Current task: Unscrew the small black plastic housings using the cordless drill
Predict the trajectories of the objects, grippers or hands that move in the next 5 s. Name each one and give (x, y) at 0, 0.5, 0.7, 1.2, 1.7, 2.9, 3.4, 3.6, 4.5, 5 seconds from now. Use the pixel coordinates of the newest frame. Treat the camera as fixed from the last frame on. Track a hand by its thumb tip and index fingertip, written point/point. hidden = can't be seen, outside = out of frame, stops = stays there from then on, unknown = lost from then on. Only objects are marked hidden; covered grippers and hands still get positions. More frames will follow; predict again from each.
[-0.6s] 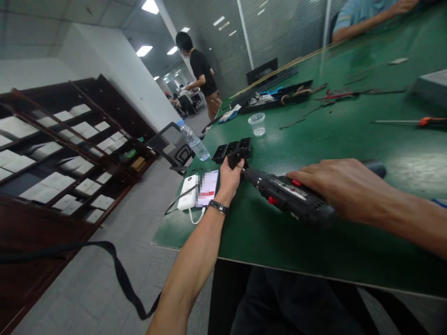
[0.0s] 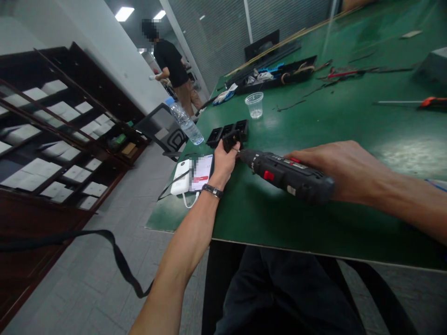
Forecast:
black and red cordless drill: (288, 176) (287, 176) (287, 177) (292, 173) (289, 171) (276, 186) (280, 181) (280, 180) (278, 184) (281, 185)
right hand: (303, 180)/(288, 172) (302, 182)/(288, 170) (306, 182)/(289, 168) (306, 183)/(290, 170) (304, 182)/(289, 172) (296, 193)/(284, 180) (300, 181)/(281, 170) (299, 185)/(281, 172) (300, 186)/(280, 170) (299, 189)/(285, 176)

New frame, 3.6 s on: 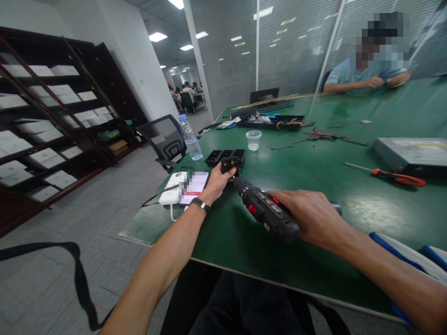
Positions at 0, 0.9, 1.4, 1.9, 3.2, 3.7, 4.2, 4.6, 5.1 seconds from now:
right hand: (283, 218)/(269, 202) (283, 218)/(268, 201) (282, 221)/(272, 207) (281, 220)/(274, 210) (281, 222)/(271, 208) (280, 223)/(271, 207) (281, 222)/(269, 206) (281, 223)/(269, 205) (281, 223)/(271, 209)

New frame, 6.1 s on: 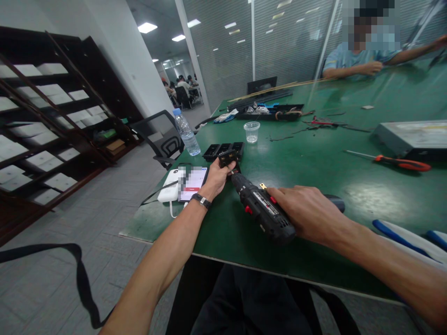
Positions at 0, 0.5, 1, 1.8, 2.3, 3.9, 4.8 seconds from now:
black and red cordless drill: (265, 209) (264, 209) (264, 210) (264, 210) (264, 210) (312, 189) (274, 200)
small black plastic housing: (228, 159) (228, 159) (228, 159) (228, 159) (228, 159) (232, 113) (227, 153)
left hand: (238, 162)/(232, 158) (239, 162)/(232, 158) (238, 162)/(231, 158) (238, 162)/(232, 158) (238, 163)/(232, 158) (225, 118)/(243, 109) (232, 158)/(226, 148)
right hand: (282, 215)/(271, 201) (282, 216)/(269, 197) (282, 215)/(270, 198) (282, 215)/(268, 196) (282, 215)/(269, 197) (315, 186)/(295, 166) (288, 195)/(272, 190)

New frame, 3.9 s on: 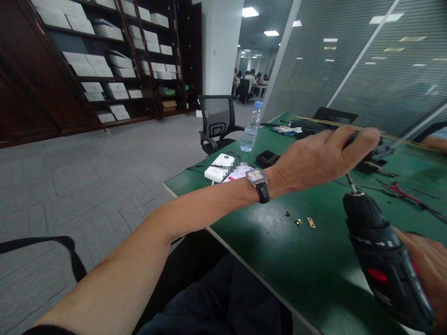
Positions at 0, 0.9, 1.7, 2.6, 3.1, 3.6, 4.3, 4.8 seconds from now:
black and red cordless drill: (386, 263) (325, 244) (307, 246) (298, 247) stops
small black plastic housing: (356, 139) (293, 169) (285, 176) stops
left hand: (351, 141)/(368, 140) (295, 177)/(295, 163) (287, 186)/(287, 172) (288, 185)/(288, 173) stops
right hand: (385, 261)/(381, 228) (347, 250)/(327, 233) (325, 261)/(317, 237) (323, 258)/(312, 239) stops

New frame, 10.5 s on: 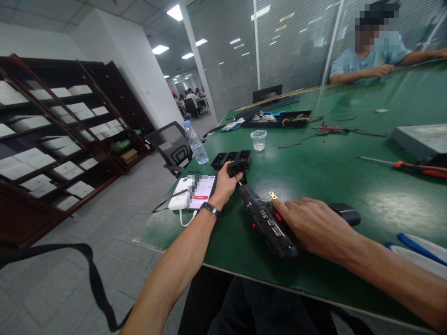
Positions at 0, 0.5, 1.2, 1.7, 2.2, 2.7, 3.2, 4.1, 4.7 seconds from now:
black and red cordless drill: (270, 224) (270, 224) (270, 224) (269, 224) (268, 225) (269, 224) (275, 216) (271, 221) (272, 221)

